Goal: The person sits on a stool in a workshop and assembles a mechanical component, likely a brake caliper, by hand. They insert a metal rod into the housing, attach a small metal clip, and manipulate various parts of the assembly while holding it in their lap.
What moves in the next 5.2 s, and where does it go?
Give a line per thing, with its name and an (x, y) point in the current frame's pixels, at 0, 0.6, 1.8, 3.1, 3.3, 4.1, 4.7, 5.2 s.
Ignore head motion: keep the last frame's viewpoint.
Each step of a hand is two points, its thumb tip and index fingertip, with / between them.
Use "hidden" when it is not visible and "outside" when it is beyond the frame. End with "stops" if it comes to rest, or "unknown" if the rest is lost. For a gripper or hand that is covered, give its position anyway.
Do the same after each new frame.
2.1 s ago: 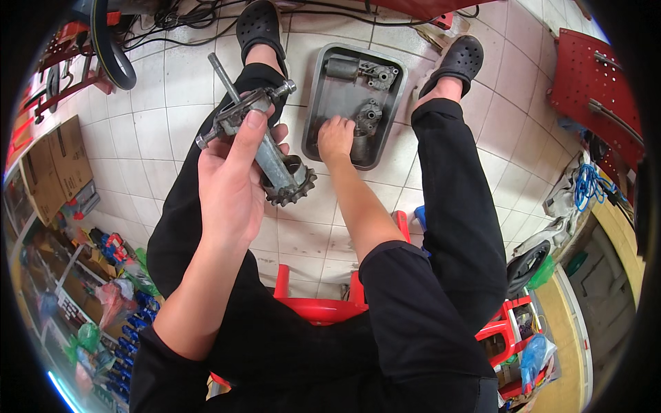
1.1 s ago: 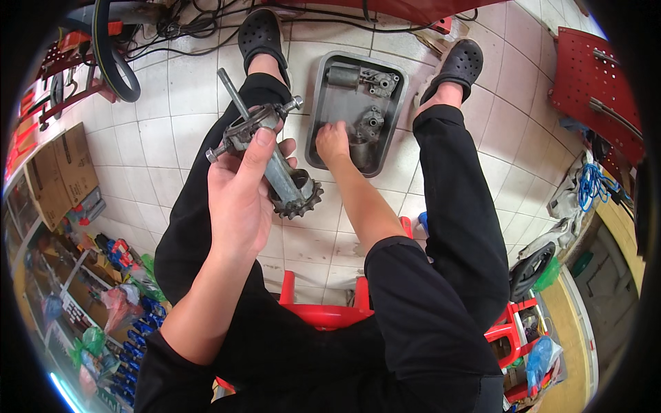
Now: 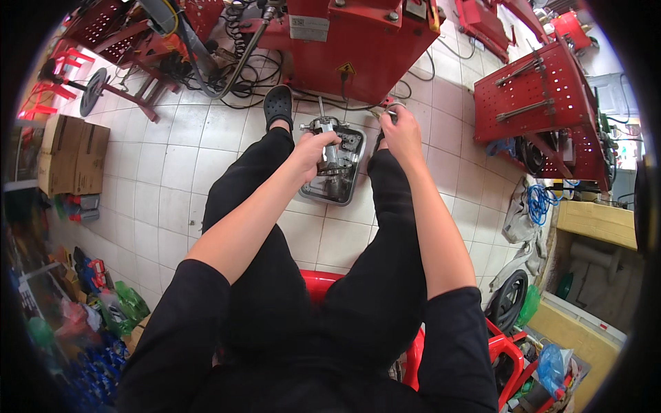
metal housing assembly with sprocket and rod: (328, 150) (327, 262) (308, 383) (294, 386) (293, 386) (305, 342) (298, 320) (311, 337)
small steel bolt: (390, 113) (373, 253) outside (346, 397) outside (366, 379) (358, 357) (335, 355)
left hand: (336, 136)/(335, 139) (355, 246)/(357, 242) (334, 398)/(346, 375) (319, 402)/(310, 373) (319, 403)/(302, 371) (308, 344)/(318, 321) (284, 314)/(306, 297) (314, 333)/(323, 323)
right hand: (384, 116)/(387, 114) (369, 257)/(378, 254) outside (358, 406)/(370, 392) outside/(366, 410) (388, 380)/(364, 378) (384, 365)/(375, 354) (349, 364)/(351, 352)

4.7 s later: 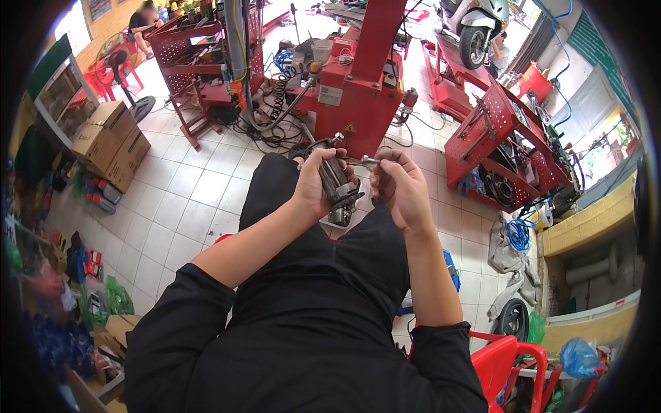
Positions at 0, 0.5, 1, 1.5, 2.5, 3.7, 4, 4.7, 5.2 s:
metal housing assembly with sprocket and rod: (333, 176) (341, 180) (343, 184) (345, 187) (339, 179) stops
left hand: (330, 152)/(340, 152) (346, 155)/(349, 163) (348, 156)/(354, 168) (349, 159)/(357, 167) (347, 157)/(351, 153) (349, 161)/(348, 161) stops
right hand: (385, 160)/(379, 157) (367, 170)/(367, 166) (373, 166)/(373, 161) (379, 163)/(377, 160) (369, 173)/(370, 156) (373, 177)/(363, 163) (374, 179)/(364, 163) (375, 177)/(365, 168) (374, 174)/(366, 160)

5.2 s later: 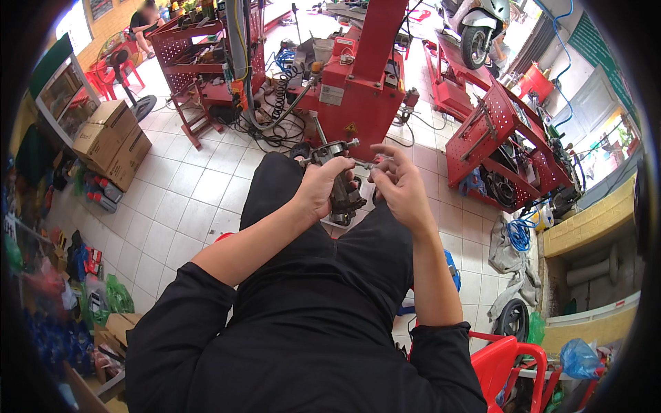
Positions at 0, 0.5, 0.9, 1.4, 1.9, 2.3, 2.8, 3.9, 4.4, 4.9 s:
metal housing assembly with sprocket and rod: (340, 180) (340, 180) (339, 181) (338, 180) (339, 180) (338, 181) (339, 182) (334, 171) (339, 166) (355, 172)
left hand: (348, 161)/(348, 158) (349, 161)/(349, 158) (349, 160)/(348, 159) (346, 159)/(346, 161) (346, 159)/(346, 162) (346, 159)/(345, 163) (350, 163)/(347, 163) (326, 143)/(335, 143) (294, 141)/(344, 144) (304, 149)/(345, 154)
right hand: (375, 173)/(367, 159) (373, 172)/(370, 163) (370, 172)/(367, 163) (371, 183)/(362, 168) (371, 183)/(366, 165) (367, 184)/(361, 168) (366, 175)/(368, 171) (323, 207)/(358, 175) (341, 190)/(364, 170) (364, 185)/(375, 190)

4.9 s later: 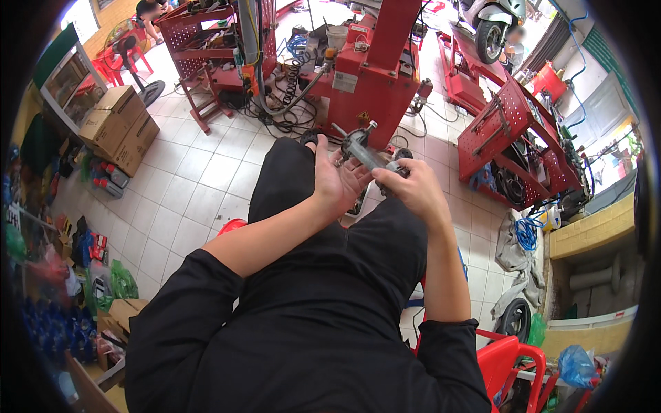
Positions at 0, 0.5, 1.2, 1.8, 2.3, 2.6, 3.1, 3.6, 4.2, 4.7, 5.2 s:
metal housing assembly with sprocket and rod: (370, 160) (367, 185) (380, 150) (383, 132) (392, 132) (395, 131) (395, 131) (396, 130) (388, 133) stops
left hand: (317, 135)/(360, 142) (343, 165)/(372, 172) (341, 152)/(367, 174) (387, 134)/(380, 141) (329, 156)/(328, 150) (334, 160)/(337, 154) (352, 144)/(349, 136) (373, 128)/(371, 120) (374, 130)/(374, 124) stops
right hand: (379, 174)/(390, 179) (379, 197)/(401, 195) (394, 157)/(392, 175) (381, 160)/(391, 151) (400, 146)/(387, 157) (402, 146)/(389, 157) (399, 147)/(389, 155) (394, 150)/(392, 150) (386, 154)/(389, 151) stops

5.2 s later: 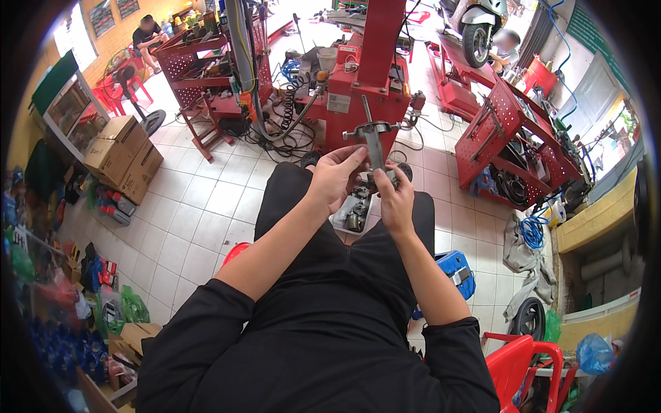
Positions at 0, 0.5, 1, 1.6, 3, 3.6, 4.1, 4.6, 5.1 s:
metal housing assembly with sprocket and rod: (375, 151) (371, 154) (371, 156) (366, 159) (364, 163) (360, 165) (360, 177) (361, 181) (363, 182)
left hand: (361, 149)/(366, 147) (358, 146)/(364, 145) (358, 144)/(358, 144) (358, 150)/(360, 146) (356, 151)/(360, 147) (357, 155)/(358, 152) (362, 166)/(363, 164) (356, 162)/(362, 164) (359, 167)/(362, 169)
right hand: (375, 172)/(378, 168) (371, 175)/(374, 171) (369, 178)/(373, 173) (363, 179)/(370, 173) (360, 184)/(369, 172) (367, 181)/(372, 174) (389, 167)/(383, 168) (373, 171)/(371, 171) (374, 171)/(371, 172)

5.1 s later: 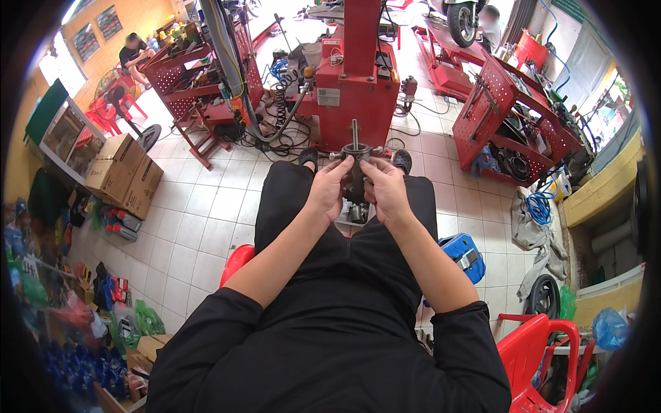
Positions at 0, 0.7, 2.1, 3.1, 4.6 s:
metal housing assembly with sprocket and rod: (355, 172) (355, 177) (354, 176) (352, 165) (352, 156)
right hand: (364, 160)/(362, 162) (366, 162)/(368, 169) (365, 162)/(365, 167) (376, 157)/(375, 145) (367, 161)/(383, 162)

